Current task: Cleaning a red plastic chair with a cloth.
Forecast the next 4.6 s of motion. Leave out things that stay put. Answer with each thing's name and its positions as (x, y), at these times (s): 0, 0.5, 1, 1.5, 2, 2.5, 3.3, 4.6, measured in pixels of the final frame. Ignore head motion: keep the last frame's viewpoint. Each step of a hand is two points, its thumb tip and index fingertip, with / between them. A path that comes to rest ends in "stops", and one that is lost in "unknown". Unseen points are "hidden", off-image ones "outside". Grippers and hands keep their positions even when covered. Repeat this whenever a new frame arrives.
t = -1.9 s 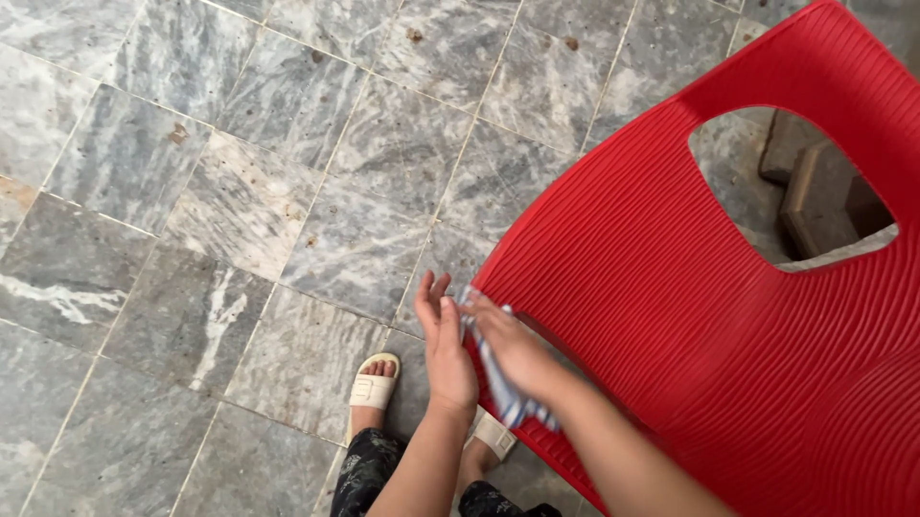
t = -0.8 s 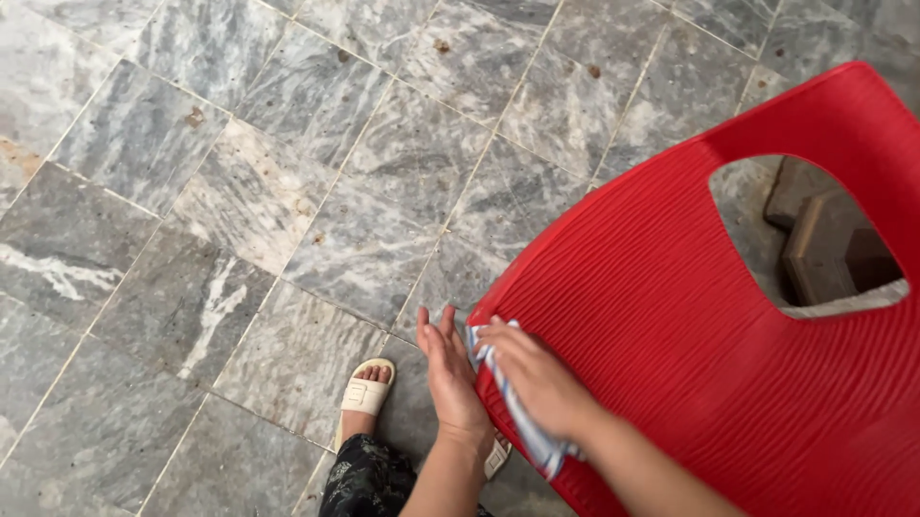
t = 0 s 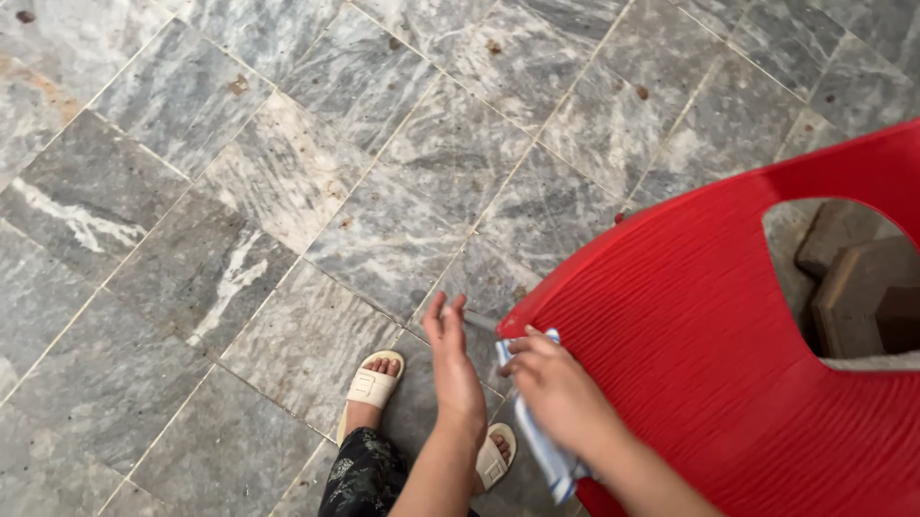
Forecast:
red plastic armchair: (776, 388) (776, 388) (771, 382) (802, 398) (833, 419) (861, 442) outside outside
blue and white striped cloth: (536, 419) (563, 398) (571, 445) (554, 452) outside (638, 509) outside outside
left hand: (443, 309)/(442, 292) (437, 305)/(438, 293) (530, 323)/(527, 314) (543, 364)/(548, 341) (560, 368)/(563, 362) (608, 424)/(600, 412) (665, 399)/(647, 374) outside
right hand: (523, 369)/(513, 367) (529, 352)/(517, 366) (557, 402)/(538, 380) (562, 429)/(557, 396) outside/(646, 504) (637, 492)/(636, 449) outside outside

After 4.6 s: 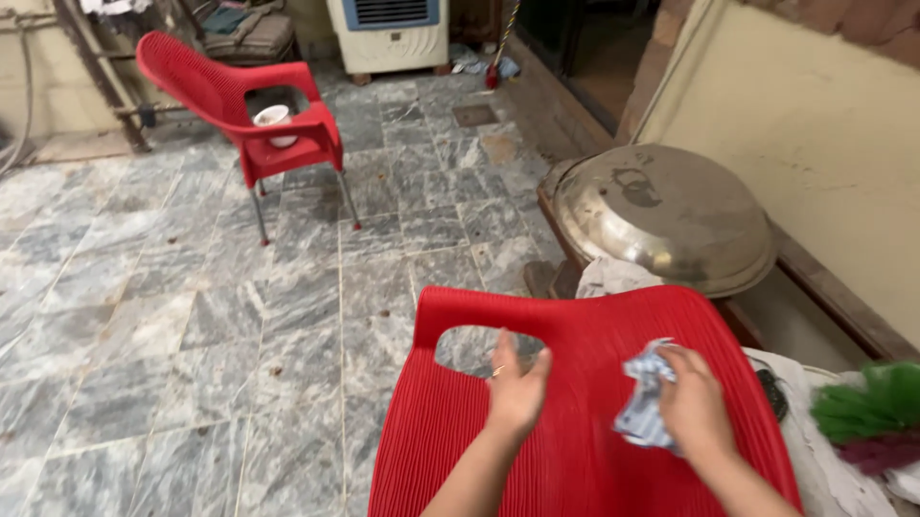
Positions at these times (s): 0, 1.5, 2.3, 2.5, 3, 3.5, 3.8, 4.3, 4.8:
red plastic armchair: (575, 409) (474, 388) (326, 420) (301, 415) (255, 421) (242, 441) (268, 419) (248, 462) (277, 432)
blue and white striped cloth: (647, 398) (569, 356) (436, 326) (417, 333) (388, 353) (286, 393) (183, 417) (202, 335) (207, 427)
left hand: (547, 352)/(501, 328) (573, 396)/(550, 336) (304, 353)/(298, 320) (267, 339)/(269, 314) (162, 411)/(196, 343) (138, 381)/(180, 373) (120, 379)/(206, 368) (123, 394)/(206, 382) (145, 365)/(162, 371)
right hand: (666, 378)/(661, 349) (560, 324)/(552, 318) (447, 297)/(442, 287) (427, 305)/(423, 295) (390, 327)/(396, 309) (288, 366)/(292, 349) (180, 422)/(198, 375) (191, 325)/(197, 293) (192, 461)/(171, 418)

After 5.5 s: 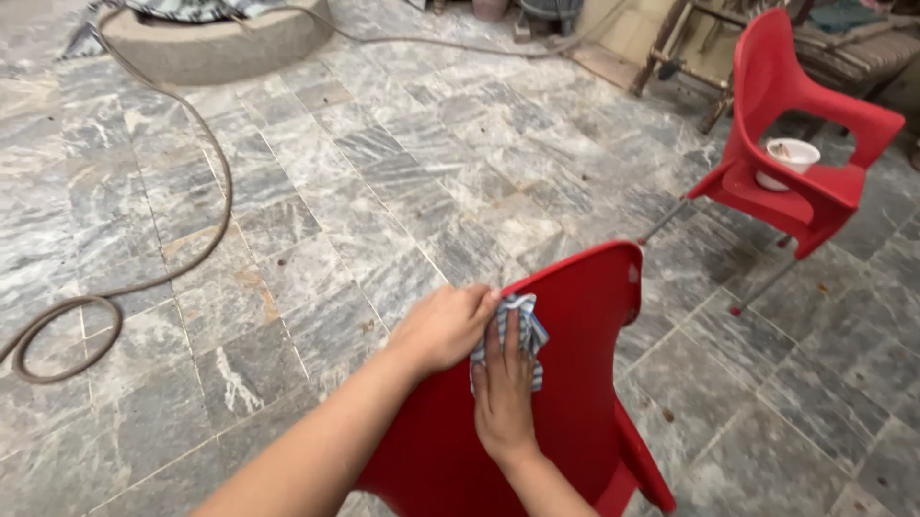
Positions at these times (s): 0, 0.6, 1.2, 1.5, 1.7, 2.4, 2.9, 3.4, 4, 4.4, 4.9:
red plastic armchair: (539, 409) (512, 401) (508, 402) (505, 405) (507, 410) (511, 424) (484, 443) (495, 443) (494, 442) (474, 430) (449, 386)
blue and white striped cloth: (513, 340) (606, 287) (601, 285) (597, 326) (595, 318) (485, 348) (501, 293) (513, 314) (438, 457) (530, 378) (500, 387)
left hand: (498, 292)/(487, 309) (496, 300)/(479, 314) (481, 319)/(460, 329) (476, 311)/(455, 326) (480, 313)/(460, 333) (476, 304)/(459, 331) (461, 319)/(460, 328) (419, 343)/(433, 379) (433, 351)/(442, 363) (418, 350)/(427, 352) (380, 303)/(384, 307)
right hand: (489, 362)/(510, 315) (595, 284)/(615, 261) (590, 291)/(602, 269) (603, 306)/(611, 298) (602, 302)/(603, 298) (447, 360)/(473, 315) (489, 314)/(480, 297) (480, 339)/(511, 298) (457, 492)/(435, 476) (507, 400)/(531, 357) (490, 416)/(491, 375)

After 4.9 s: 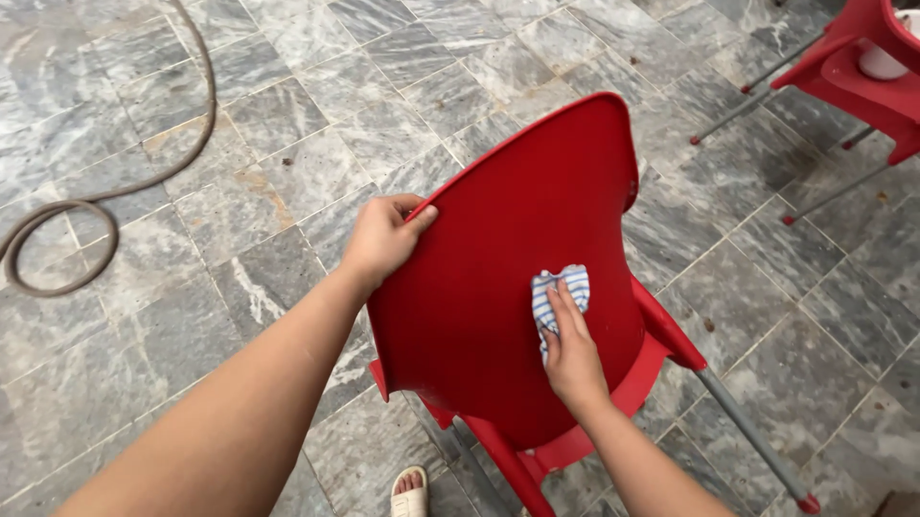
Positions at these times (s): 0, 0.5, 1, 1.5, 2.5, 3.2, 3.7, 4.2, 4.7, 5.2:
red plastic armchair: (510, 302) (472, 275) (441, 308) (450, 301) (421, 267) (416, 273) (427, 265) (421, 259) (428, 261) (408, 292)
blue and white striped cloth: (559, 302) (542, 302) (520, 305) (505, 302) (554, 269) (471, 248) (543, 270) (560, 290) (516, 305) (502, 304)
left hand: (433, 210)/(435, 215) (374, 200)/(372, 196) (327, 266)/(327, 259) (344, 274)/(322, 256) (337, 274)/(292, 201) (343, 269)/(303, 194) (352, 263)/(321, 187) (350, 260)/(319, 184) (348, 261)/(310, 190) (320, 309)/(261, 255)
right hand: (547, 331)/(550, 289) (532, 324)/(534, 288) (515, 327)/(512, 297) (501, 322)/(496, 294) (539, 270)/(554, 254) (456, 258)/(456, 233) (535, 274)/(538, 257) (548, 304)/(558, 283) (507, 334)/(498, 303) (499, 331)/(483, 303)

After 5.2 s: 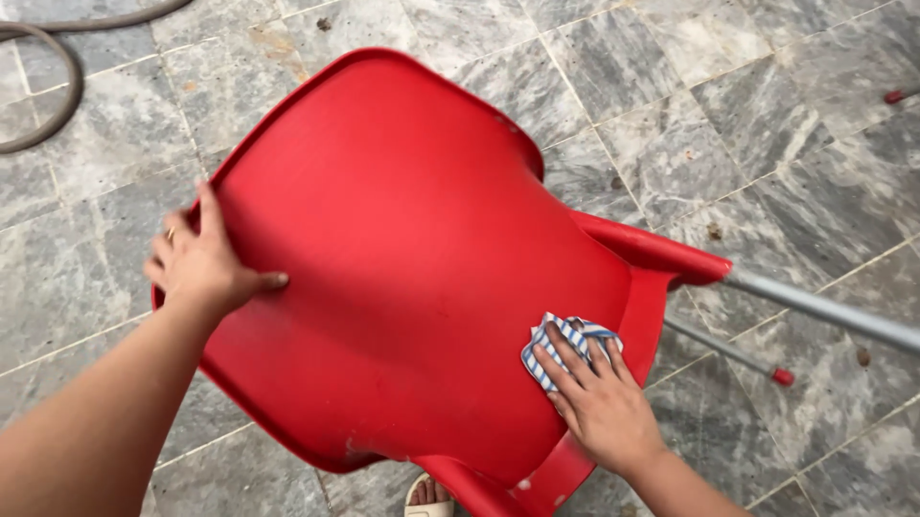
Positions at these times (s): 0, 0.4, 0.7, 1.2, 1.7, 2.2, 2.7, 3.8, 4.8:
red plastic armchair: (424, 280) (409, 302) (403, 303) (393, 307) (398, 301) (394, 289) (411, 292) (396, 298) (391, 325)
blue and white striped cloth: (568, 352) (544, 353) (539, 350) (529, 469) (533, 509) (516, 444) (446, 450) (479, 456) (379, 443)
left hand: (284, 284)/(197, 181) (253, 336)/(163, 246) (336, 356)/(371, 273) (431, 377)/(481, 328) (444, 391)/(494, 339) (450, 383)/(489, 337) (443, 386)/(480, 356) (219, 348)/(105, 314) (250, 410)/(129, 359)
right hand: (553, 394)/(538, 344) (537, 398)/(511, 349) (532, 398)/(513, 347) (534, 504)/(508, 476) (536, 507)/(541, 500) (508, 477)/(496, 452) (456, 483)/(446, 459) (477, 488)/(469, 446) (398, 492)/(360, 461)

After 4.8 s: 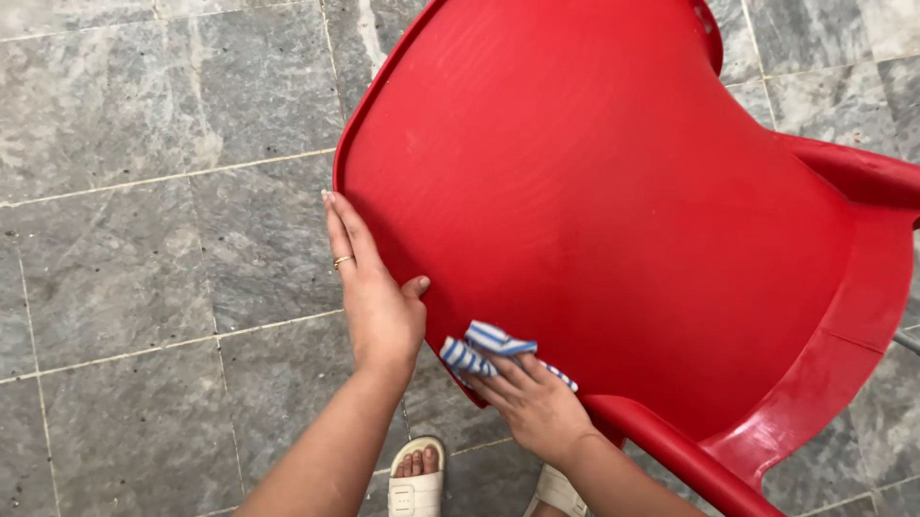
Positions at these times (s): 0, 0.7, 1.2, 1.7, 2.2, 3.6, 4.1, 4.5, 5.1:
red plastic armchair: (611, 230) (587, 212) (590, 215) (584, 195) (595, 188) (670, 169) (666, 177) (658, 189) (617, 167)
blue and white striped cloth: (496, 358) (522, 386) (511, 421) (501, 391) (496, 388) (533, 116) (463, 206) (662, 102) (894, 132)
left hand: (417, 284)/(327, 191) (405, 268)/(318, 175) (424, 298)/(397, 157) (446, 347)/(478, 219) (447, 343)/(477, 216) (374, 63)/(376, 91) (382, 76)/(372, 99) (427, 140)/(363, 121) (694, 265)/(699, 128)
right hand: (510, 410)/(474, 370) (537, 429)/(535, 418) (527, 409)/(539, 414) (509, 388)/(511, 372) (505, 383)/(509, 368) (562, 162)/(498, 104) (486, 246)/(429, 213) (638, 144)/(641, 98) (875, 149)/(882, 118)

